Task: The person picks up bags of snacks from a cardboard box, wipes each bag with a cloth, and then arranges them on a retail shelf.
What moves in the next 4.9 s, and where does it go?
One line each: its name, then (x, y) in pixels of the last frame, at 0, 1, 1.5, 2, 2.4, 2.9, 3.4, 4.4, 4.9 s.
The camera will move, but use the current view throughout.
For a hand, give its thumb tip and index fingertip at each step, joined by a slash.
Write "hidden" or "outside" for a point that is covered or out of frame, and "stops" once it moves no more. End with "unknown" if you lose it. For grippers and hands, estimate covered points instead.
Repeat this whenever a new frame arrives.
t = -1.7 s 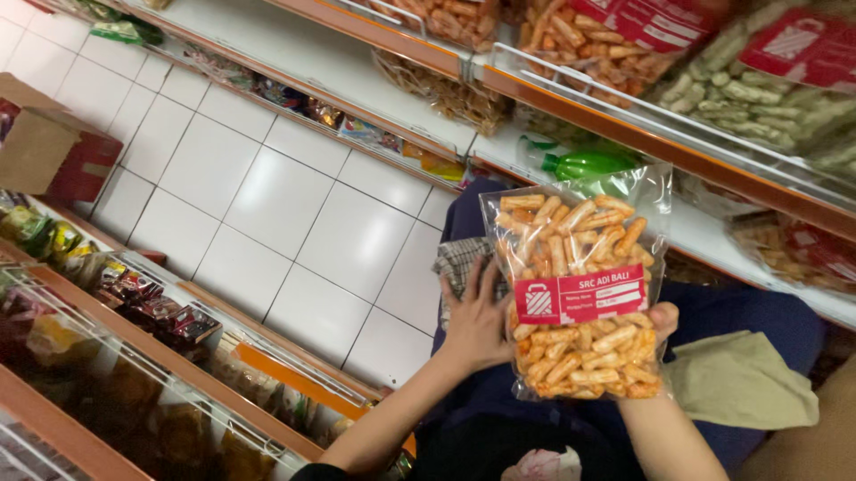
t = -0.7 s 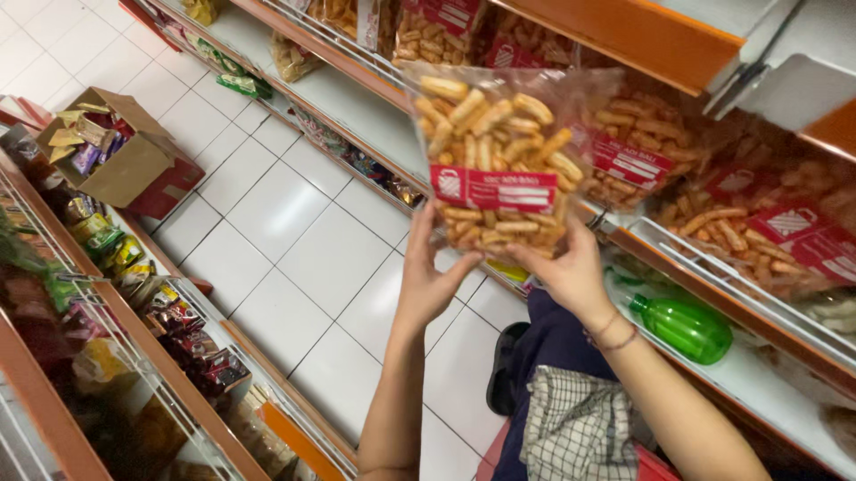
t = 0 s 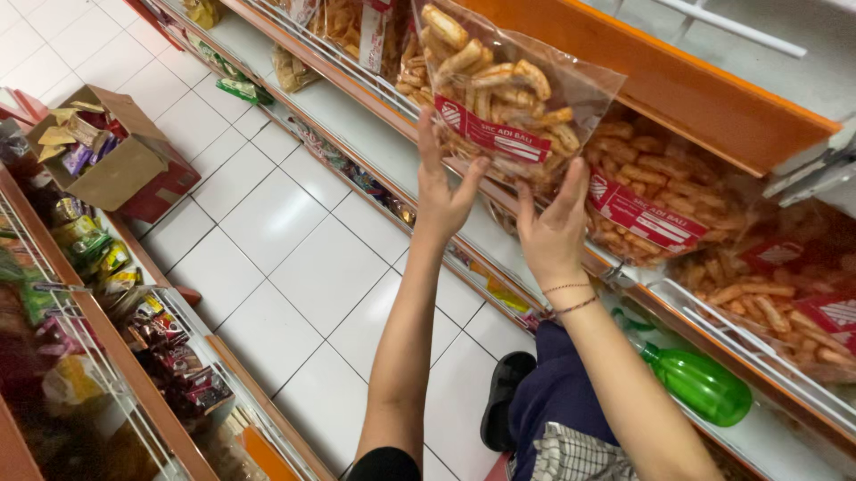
clear bag of orange stick snacks with red label: (502, 114) (510, 105) (521, 111) (515, 83) (515, 83) (515, 83) hidden hidden hidden
left hand: (486, 157)/(423, 100) (475, 149)/(442, 118) (485, 152)/(462, 118) (552, 205)/(535, 156) (601, 227)/(591, 171) outside outside outside outside
right hand: (523, 184)/(582, 152) (486, 209)/(505, 158) (485, 217)/(508, 157) (568, 263)/(605, 218) (596, 274)/(631, 223) outside outside outside outside

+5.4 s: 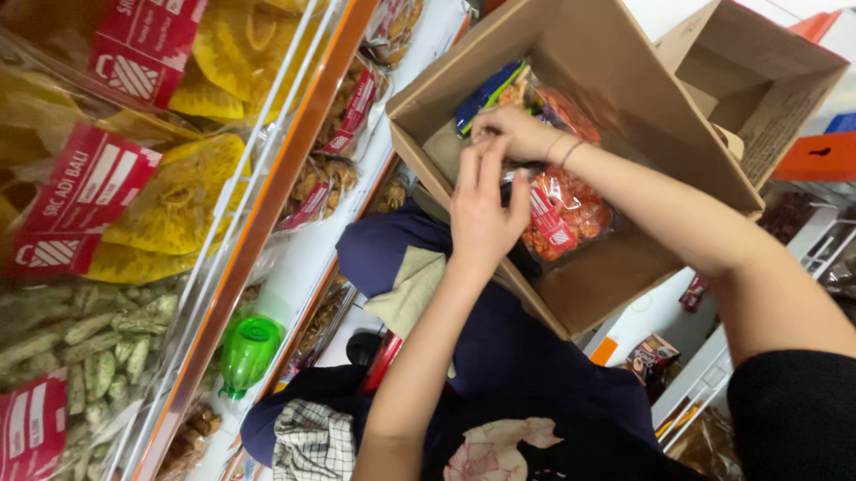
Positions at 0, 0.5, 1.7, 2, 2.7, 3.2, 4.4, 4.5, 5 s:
clear bag of orange stick snacks with red label: (516, 96) (523, 135) (434, 219) (436, 224) (432, 217) (423, 216) (478, 252) (497, 254) (524, 261)
clear bag of red-orange crackers: (568, 118) hidden (539, 105) (552, 131) (510, 117) (477, 118) hidden hidden hidden
clear bag of red-orange crackers: (562, 211) (562, 211) (562, 211) (562, 211) (562, 211) (531, 202) (548, 102) stops
blue packet with green edge: (487, 98) (496, 76) (496, 76) (496, 76) (496, 76) (496, 76) hidden hidden hidden
left hand: (521, 172)/(507, 135) (509, 158)/(492, 117) (392, 238)/(404, 208) (388, 244)/(399, 208) (390, 238)/(404, 202) (380, 241)/(390, 203) (419, 254)/(438, 222) (431, 260)/(444, 226) (470, 329)/(423, 294)
right hand: (479, 146)/(480, 140) (557, 107)/(559, 110) (560, 160)/(562, 128) (558, 101)/(548, 91) (555, 126)/(558, 121) (513, 163)/(508, 134) (532, 208)/(496, 184) (521, 248)/(499, 195) (541, 256)/(543, 212)

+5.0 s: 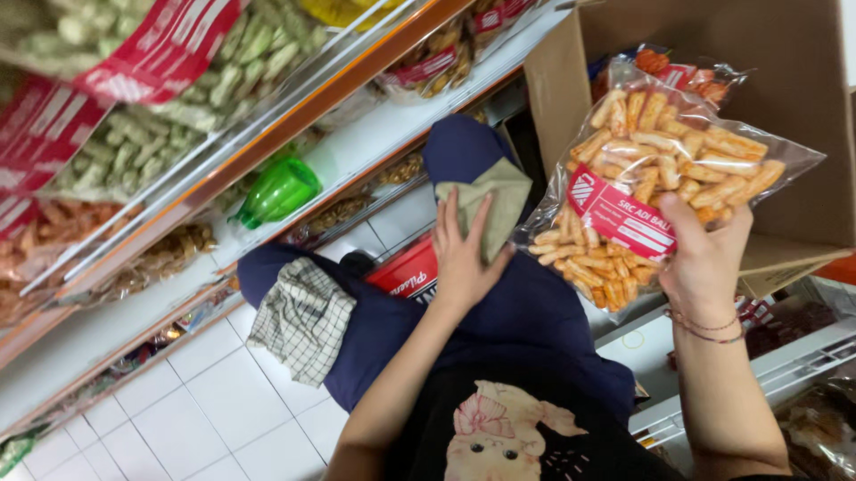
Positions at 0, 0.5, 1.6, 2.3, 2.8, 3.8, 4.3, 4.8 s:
clear bag of orange stick snacks with red label: (642, 198) (521, 241) (450, 184) (432, 203) (493, 197) (469, 241) (497, 181) (553, 164)
olive green cloth: (487, 207) (432, 199) (419, 265) (342, 251) (437, 295) (339, 201) (485, 268) (448, 239)
left hand: (512, 256)/(490, 201) (437, 267)/(441, 221) (445, 288)/(438, 259) (429, 296)/(389, 254) (447, 314)/(467, 300) (414, 235)/(394, 181) (497, 296)/(502, 267) (510, 266)/(499, 240)
right hand: (670, 195)/(692, 157) (580, 209)/(560, 186) (580, 135)/(514, 82) (518, 149)/(511, 106) (535, 154)/(499, 132) (491, 229)/(465, 186) (577, 139)/(530, 108) (690, 107)/(622, 77)

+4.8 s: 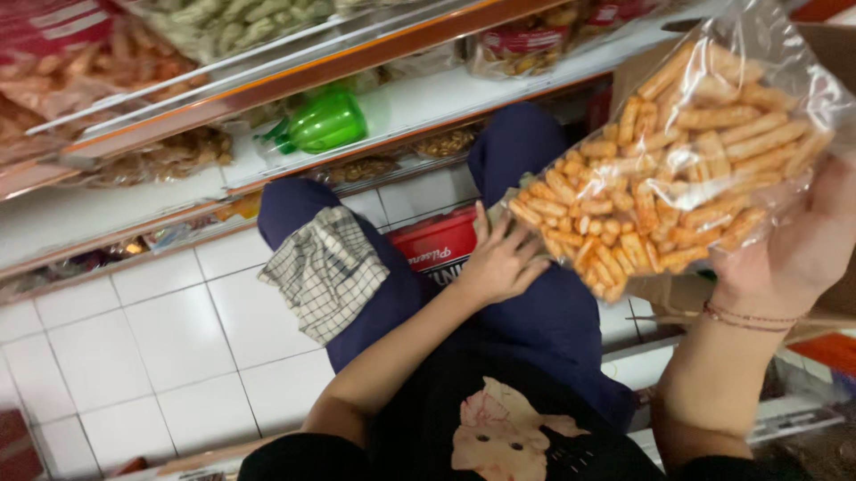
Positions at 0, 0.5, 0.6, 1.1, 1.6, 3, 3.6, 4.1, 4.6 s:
clear bag of orange stick snacks with red label: (669, 171) (473, 219) (448, 224) (409, 254) (436, 171) (481, 264) (454, 236) (306, 273) (98, 303)
olive green cloth: (506, 220) (517, 215) (519, 214) (533, 208) stops
white checkered cloth: (324, 271) (322, 271) (319, 266) (330, 219) (375, 244) (405, 163) (345, 266) (358, 261) (370, 256)
left hand: (545, 267)/(542, 239) (387, 291)/(355, 245) (371, 277)/(345, 245) (414, 268)/(363, 207) (419, 284)/(397, 238) (438, 256)/(407, 189) (382, 276)/(342, 251) (281, 313)/(239, 282) (131, 356)/(24, 350)
right hand: (845, 152)/(793, 103) (568, 151)/(510, 144) (528, 156)/(473, 152) (442, 223)/(405, 198) (584, 106)/(515, 64) (504, 284)/(469, 220) (527, 215)/(474, 190) (388, 227)/(357, 220) (230, 302)/(185, 229)

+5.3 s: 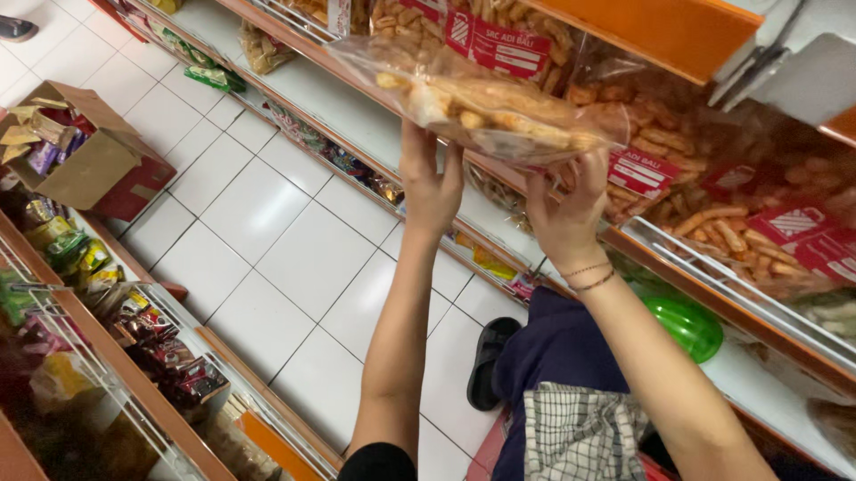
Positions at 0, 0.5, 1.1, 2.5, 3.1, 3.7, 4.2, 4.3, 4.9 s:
clear bag of orange stick snacks with red label: (492, 114) (535, 76) (538, 86) (535, 82) (545, 57) (545, 57) hidden hidden hidden
left hand: (460, 137)/(416, 87) (473, 121)/(446, 54) (510, 137)/(474, 79) (541, 118)/(546, 70) (515, 154)/(498, 102) (783, 453)/(825, 407) outside outside outside
right hand: (534, 168)/(588, 141) (541, 160)/(570, 115) (538, 172)/(568, 109) (513, 197)/(544, 137) (515, 215)/(540, 149) (782, 470)/outside outside outside outside

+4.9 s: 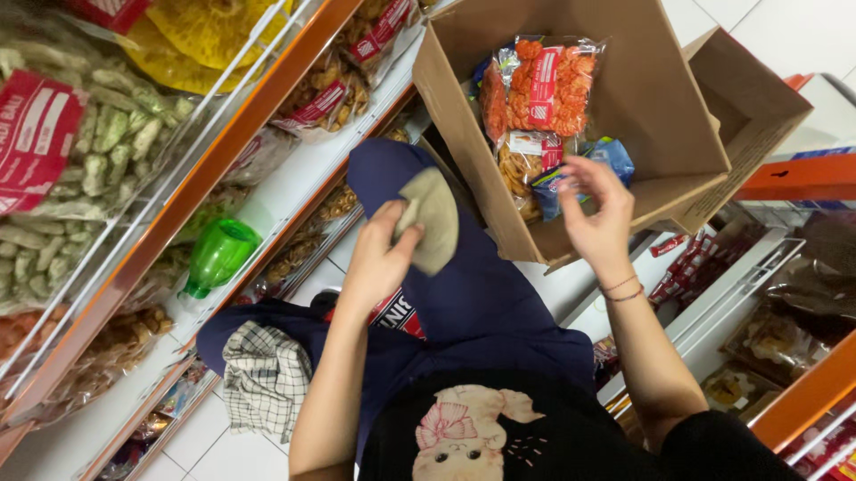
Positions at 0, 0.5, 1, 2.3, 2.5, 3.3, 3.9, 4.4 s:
olive green cloth: (428, 220) (480, 209) (375, 284) (659, 96) (605, 119) (647, 101) stops
white checkered cloth: (265, 379) (265, 379) (313, 334) (599, 114) (598, 165) (544, 186) stops
open brown cardboard box: (568, 120) (568, 120) (568, 120) (568, 120) (586, 114) (584, 136) (558, 145) (562, 186)
left hand: (420, 227)/(413, 214) (396, 267)/(365, 227) (356, 342)/(293, 327) (450, 246)/(429, 216) (503, 204)/(487, 191) (513, 146)/(501, 174) (515, 153)/(498, 173) (519, 237)/(506, 257)
right hand: (561, 182)/(564, 157) (483, 211)/(476, 194) (377, 281)/(370, 276) (599, 170)/(616, 137) (603, 173)/(622, 134) (701, 105)/(712, 84) (690, 84)/(690, 71) (749, 106)/(752, 93)

